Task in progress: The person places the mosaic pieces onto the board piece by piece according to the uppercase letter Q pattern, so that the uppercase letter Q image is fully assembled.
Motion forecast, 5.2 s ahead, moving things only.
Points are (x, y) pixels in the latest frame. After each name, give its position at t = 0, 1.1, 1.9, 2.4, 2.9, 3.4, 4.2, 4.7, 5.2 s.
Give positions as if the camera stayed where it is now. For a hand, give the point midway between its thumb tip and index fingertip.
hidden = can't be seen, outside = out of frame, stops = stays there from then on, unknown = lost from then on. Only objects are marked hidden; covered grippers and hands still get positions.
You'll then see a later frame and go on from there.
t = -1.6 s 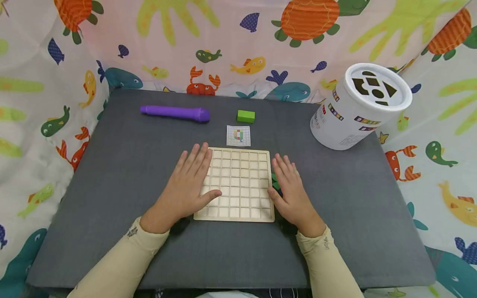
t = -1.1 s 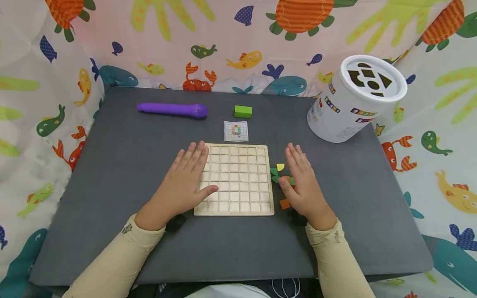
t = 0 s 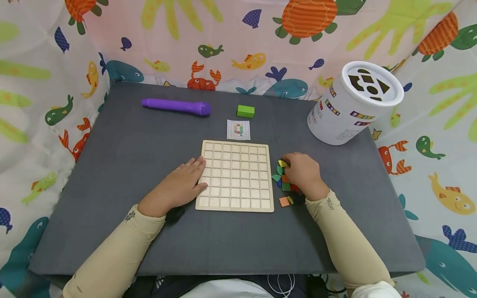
yellow quarter-circle tile: (282, 163) (282, 161) (228, 158) stops
red square tile: (302, 200) (302, 200) (302, 200) (302, 200) (302, 200) (308, 201) (279, 177) (235, 155) (236, 155)
right hand: (285, 163) (284, 162) (231, 158) (233, 155) (289, 180) (309, 201) (281, 180) (237, 159) (269, 152)

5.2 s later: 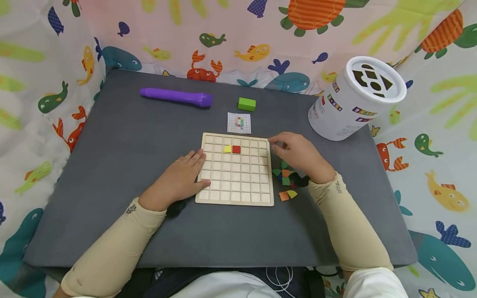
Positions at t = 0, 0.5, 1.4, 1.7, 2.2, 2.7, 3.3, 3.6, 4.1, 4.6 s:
yellow quarter-circle tile: (292, 194) (292, 193) (293, 195) (294, 198) (291, 190) (252, 154) (246, 152) stops
right hand: (270, 147) (293, 191) (296, 195) (297, 198) (295, 192) (255, 157) (248, 154) (248, 152) (283, 164) (286, 200)

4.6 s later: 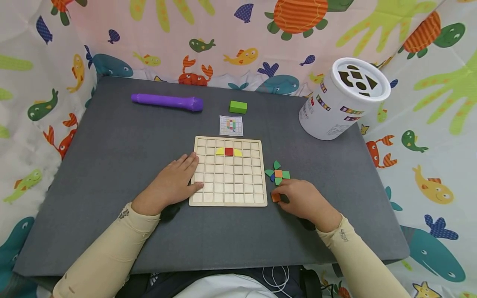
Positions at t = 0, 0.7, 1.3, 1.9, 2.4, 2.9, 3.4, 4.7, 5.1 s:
orange square tile: (276, 197) (241, 167) (219, 160) stops
orange square tile: (278, 174) hidden hidden (278, 173) (279, 171) (278, 169) (275, 167) (220, 168) (220, 168)
right hand: (278, 199) (243, 171) (226, 160) (280, 176) (278, 174) (278, 173) (274, 171) (276, 159) (290, 175)

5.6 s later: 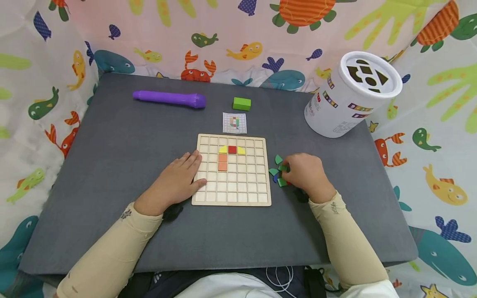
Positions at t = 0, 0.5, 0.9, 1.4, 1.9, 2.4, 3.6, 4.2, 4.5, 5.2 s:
green square tile: (283, 168) (243, 161) stops
green square tile: (282, 182) (282, 182) (282, 182) (282, 182) (281, 184) (258, 176) (242, 167) stops
red square tile: (290, 183) (290, 183) (290, 183) (290, 183) (290, 183) hidden hidden (290, 182) (289, 181) (261, 175)
right hand: (284, 169) (247, 162) (247, 161) (282, 169) (281, 184) (262, 177) (268, 171) (291, 183) (289, 183) (263, 176)

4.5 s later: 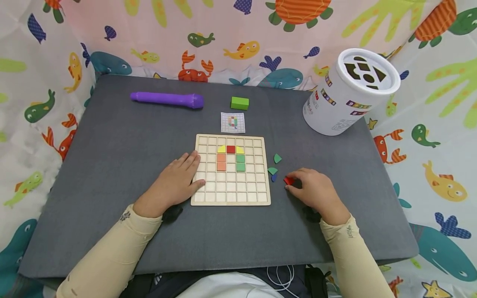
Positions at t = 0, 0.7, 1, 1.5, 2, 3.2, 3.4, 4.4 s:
red square tile: (288, 180) (260, 175) (246, 175) (239, 171) (231, 176) stops
right hand: (288, 182) (261, 176) (248, 176) (239, 174) (233, 179) (277, 159) (278, 160) (275, 155)

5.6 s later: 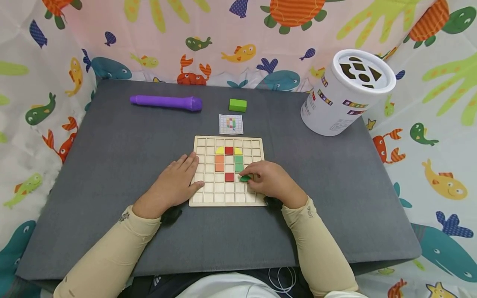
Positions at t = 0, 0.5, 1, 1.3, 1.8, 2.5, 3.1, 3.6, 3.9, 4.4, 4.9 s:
green quarter-circle tile: hidden hidden hidden hidden hidden (271, 165) (266, 164) (224, 180) (220, 178) stops
right hand: (246, 178) (244, 180) (243, 180) (243, 179) (269, 166) (272, 165) (267, 163) (228, 179) (223, 180) (221, 181) (272, 178)

